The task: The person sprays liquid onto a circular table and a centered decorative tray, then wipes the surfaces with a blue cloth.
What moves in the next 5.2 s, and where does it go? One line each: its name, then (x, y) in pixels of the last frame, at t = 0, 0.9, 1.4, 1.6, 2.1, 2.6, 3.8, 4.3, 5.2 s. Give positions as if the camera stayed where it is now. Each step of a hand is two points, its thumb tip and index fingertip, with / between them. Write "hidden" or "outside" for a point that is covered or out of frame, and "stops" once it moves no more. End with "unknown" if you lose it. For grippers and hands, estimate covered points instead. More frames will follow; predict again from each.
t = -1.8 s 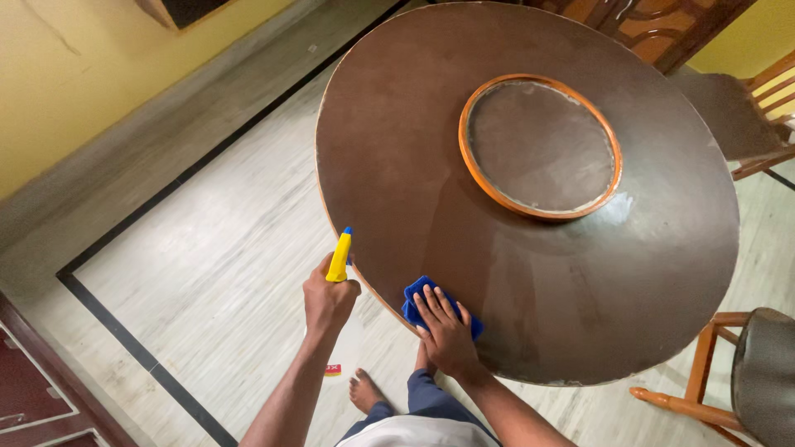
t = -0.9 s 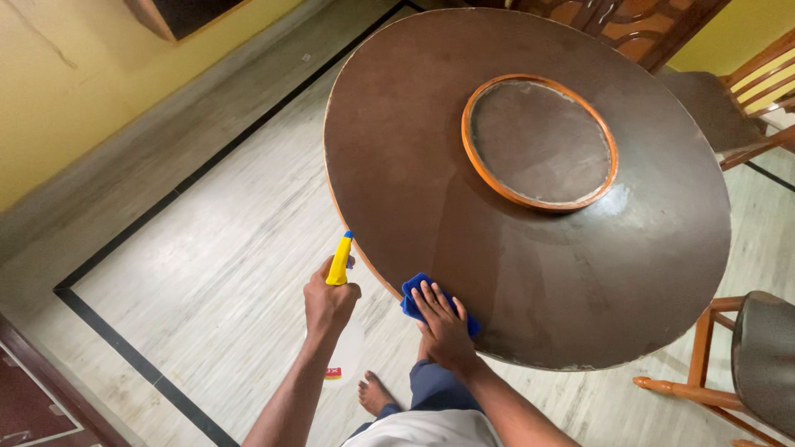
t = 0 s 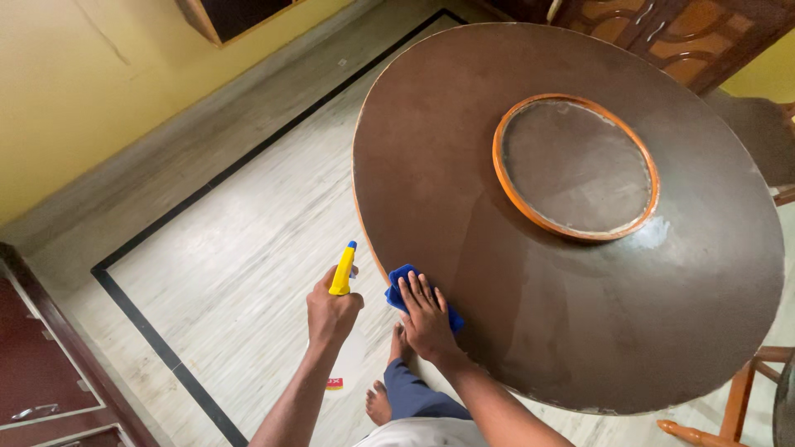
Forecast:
spray bottle with yellow trigger head: (340, 315) (341, 301) (343, 295) (344, 290) (343, 283) (344, 275) (350, 269) (359, 258) (353, 255)
blue cloth: (420, 299) (417, 281) (427, 268) (433, 264) (446, 253) (464, 242) (489, 228) (497, 219) (497, 216)
left hand: (355, 299)/(352, 275) (356, 284)/(353, 261) (357, 278)/(355, 256) (358, 275)/(355, 253) (358, 267)/(355, 247) (357, 260)/(357, 240) (364, 255)/(362, 235) (375, 248)/(375, 224) (369, 246)/(370, 218)
right hand: (403, 312)/(404, 278) (399, 289)/(403, 259) (413, 274)/(416, 245) (419, 269)/(423, 239) (431, 257)/(436, 229) (450, 243)/(455, 218) (475, 229)/(482, 205) (484, 219)/(492, 197) (484, 214)/(492, 193)

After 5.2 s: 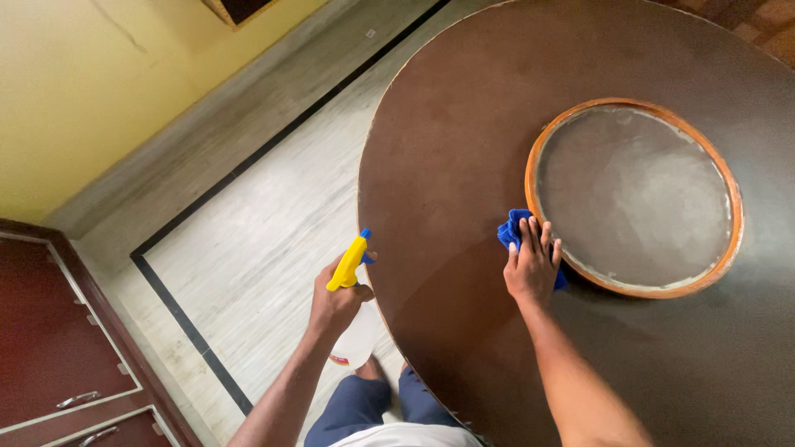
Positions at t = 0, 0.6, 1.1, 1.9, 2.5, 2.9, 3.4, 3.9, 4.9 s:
spray bottle with yellow trigger head: (349, 304) (346, 306) (336, 300) (323, 292) (312, 275) (309, 265) (304, 256) (294, 245) (286, 236)
blue cloth: (528, 248) (506, 250) (482, 261) (431, 280) (402, 281) (391, 281) (390, 271) (389, 248) (385, 215)
left hand: (368, 294)/(371, 259) (367, 297)/(370, 260) (359, 290)/(362, 256) (344, 282)/(346, 250) (332, 266)/(335, 235) (329, 256)/(332, 225) (322, 247)/(327, 218) (312, 239)/(318, 209) (306, 229)/(311, 201)
right hand: (513, 244)/(525, 219) (488, 244)/(498, 221) (463, 255)/(475, 231) (413, 277)/(425, 251) (381, 284)/(394, 254) (370, 286)/(383, 254) (372, 277)/(384, 244) (371, 249)/(383, 219) (367, 216)/(380, 186)

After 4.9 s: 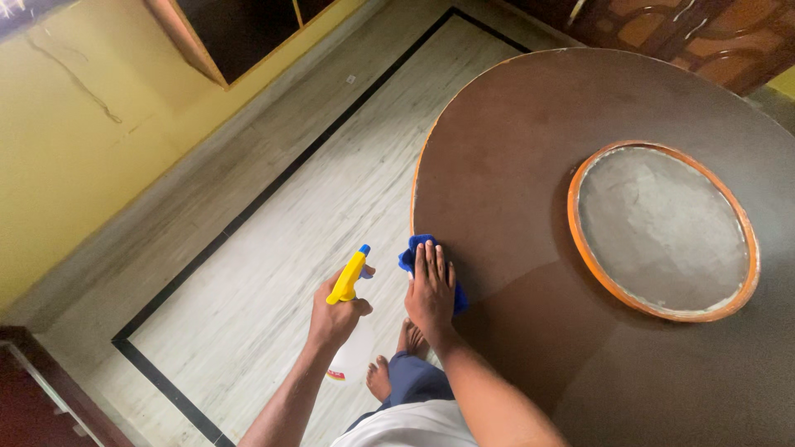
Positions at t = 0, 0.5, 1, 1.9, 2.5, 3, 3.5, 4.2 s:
spray bottle with yellow trigger head: (348, 318) (353, 308) (358, 297) (371, 297) stops
blue cloth: (431, 273) (434, 276) (452, 272) (496, 264) (519, 258) (534, 253) (546, 249) (554, 249)
left hand: (367, 308)/(366, 275) (374, 299)/(372, 267) (378, 289)/(378, 257) (390, 288)/(391, 259) stops
right hand: (411, 276)/(422, 244) (415, 280)/(427, 249) (435, 275)/(448, 248) (482, 265)/(493, 239) (504, 259)/(518, 234) (518, 255)/(532, 228) (531, 251)/(546, 225) (540, 250)/(556, 224)

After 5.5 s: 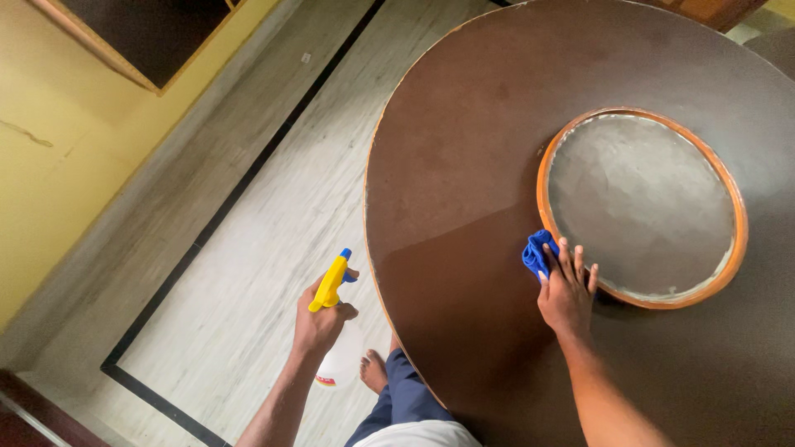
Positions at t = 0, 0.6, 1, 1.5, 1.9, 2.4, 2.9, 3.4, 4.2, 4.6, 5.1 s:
spray bottle with yellow trigger head: (333, 322) (335, 322) (335, 321) (341, 321) (340, 320) (337, 323) (330, 326) (313, 334) (325, 312) (337, 298) (333, 280)
blue cloth: (553, 263) (577, 289) (595, 302) (585, 303) (566, 286) (546, 263) (531, 232) (520, 208) (515, 208) (507, 209) (477, 216)
left hand: (353, 312)/(352, 279) (355, 312)/(355, 278) (355, 312)/(355, 279) (360, 311)/(360, 278) (358, 310)/(358, 278) (357, 312)/(355, 281) (349, 315)/(348, 283) (331, 321)/(327, 287) (342, 301)/(340, 269) (354, 287)/(353, 257) (350, 274)/(349, 243)
right hand: (544, 274)/(548, 244) (570, 304)/(567, 272) (584, 318)/(584, 287) (565, 310)/(576, 280) (546, 293)/(556, 261) (525, 266)/(537, 237) (511, 230)/(526, 204) (504, 207)/(520, 179) (495, 203)/(509, 179) (488, 201)/(500, 180) (459, 211)/(470, 186)

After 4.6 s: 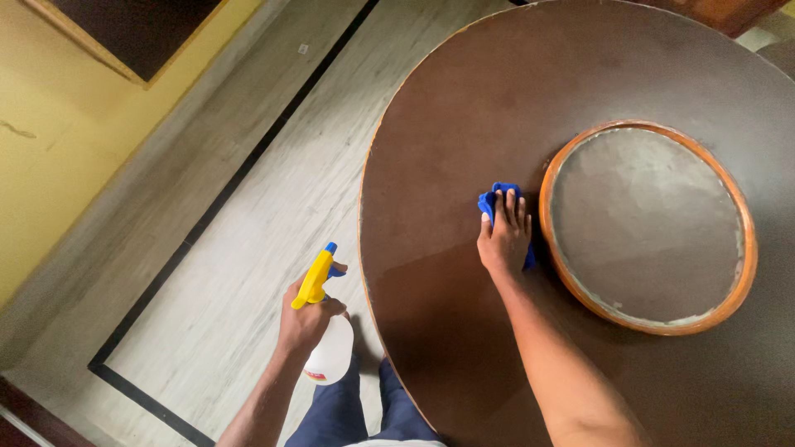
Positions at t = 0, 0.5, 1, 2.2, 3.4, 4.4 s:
spray bottle with yellow trigger head: (322, 318) (318, 298) (281, 286) (264, 250) (265, 240) (274, 236)
blue cloth: (506, 222) (474, 229) (445, 235) (408, 240) (393, 202) (419, 187)
left hand: (341, 307)/(341, 274) (337, 292)/(337, 258) (301, 278)/(302, 243) (281, 242)/(284, 210) (284, 232)/(286, 201) (292, 228)/(296, 200)
right hand: (486, 213)/(500, 191) (455, 223)/(468, 197) (424, 231)/(437, 205) (387, 240)/(400, 211) (373, 202)/(388, 170) (403, 187)/(417, 162)

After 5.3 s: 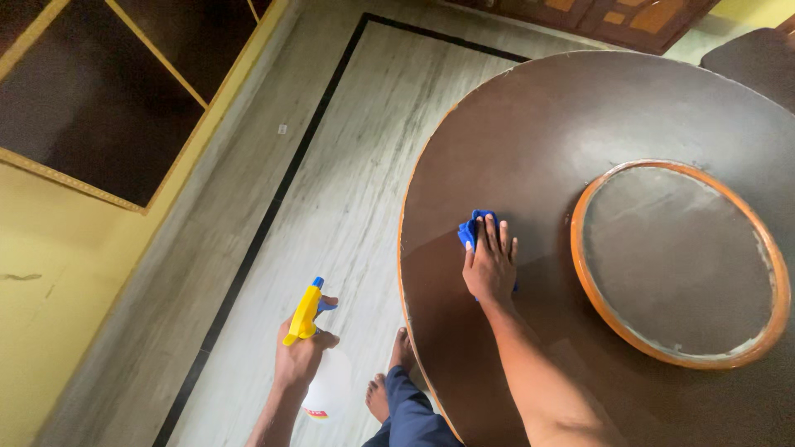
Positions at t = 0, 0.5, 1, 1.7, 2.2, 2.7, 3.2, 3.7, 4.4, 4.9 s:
spray bottle with yellow trigger head: (317, 351) (320, 346) (325, 341) (322, 332) (321, 330) (321, 337) (319, 346) (321, 360) (352, 370) (404, 382)
blue cloth: (486, 248) (510, 244) (526, 243) (558, 250) (558, 252) (558, 264) (551, 290) (555, 327) (584, 376) (624, 402)
left hand: (334, 340)/(332, 306) (337, 333)/(335, 302) (345, 330)/(344, 297) (340, 323)/(340, 289) (338, 321)/(338, 288) (338, 327)/(338, 293) (334, 334)/(333, 301) (337, 348)/(336, 314) (372, 365)/(381, 326) (424, 382)/(436, 346)
right hand: (469, 247)/(482, 218) (494, 243)/(509, 216) (510, 241)/(526, 217) (543, 245)/(562, 224) (538, 253)/(564, 229) (543, 265)/(564, 245) (542, 283)/(557, 260) (574, 315)/(559, 311) (625, 382)/(600, 351) (670, 416)/(641, 377)

